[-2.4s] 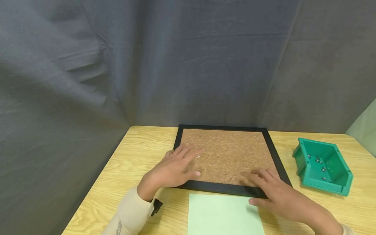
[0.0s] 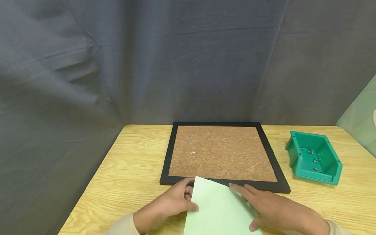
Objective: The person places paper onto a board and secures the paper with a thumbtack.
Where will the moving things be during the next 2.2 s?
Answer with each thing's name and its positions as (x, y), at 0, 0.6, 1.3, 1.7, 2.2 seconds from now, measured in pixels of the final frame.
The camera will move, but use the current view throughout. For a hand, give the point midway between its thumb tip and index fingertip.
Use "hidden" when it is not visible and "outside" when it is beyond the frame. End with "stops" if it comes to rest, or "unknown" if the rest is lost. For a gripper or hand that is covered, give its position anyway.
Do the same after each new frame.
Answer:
light green paper sheet: (220, 214) (218, 211) (217, 198) (214, 188) (215, 185)
left hand: (204, 196) (207, 192) (197, 175) (191, 166) (185, 162)
right hand: (243, 207) (250, 201) (251, 172) (249, 175) (244, 184)

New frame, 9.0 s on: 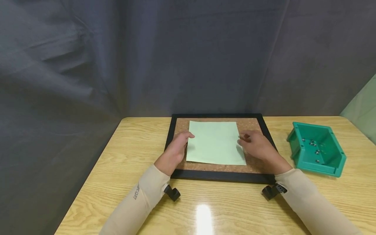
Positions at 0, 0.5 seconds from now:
right hand: (242, 137) (233, 143)

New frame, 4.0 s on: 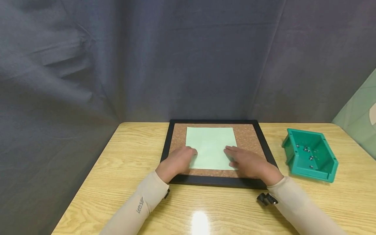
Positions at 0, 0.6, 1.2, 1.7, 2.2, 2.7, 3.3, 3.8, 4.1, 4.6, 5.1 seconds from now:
left hand: (196, 162) (199, 162) (197, 156) (202, 158) (215, 155) (214, 143) (206, 136) (199, 142) (203, 155) (210, 175) unknown

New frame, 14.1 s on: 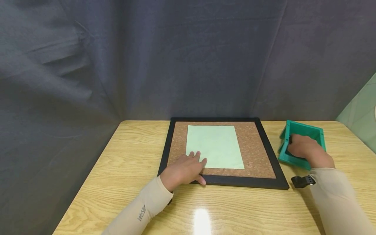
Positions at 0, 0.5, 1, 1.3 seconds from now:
small metal thumbtack: hidden hidden (287, 125) (277, 128)

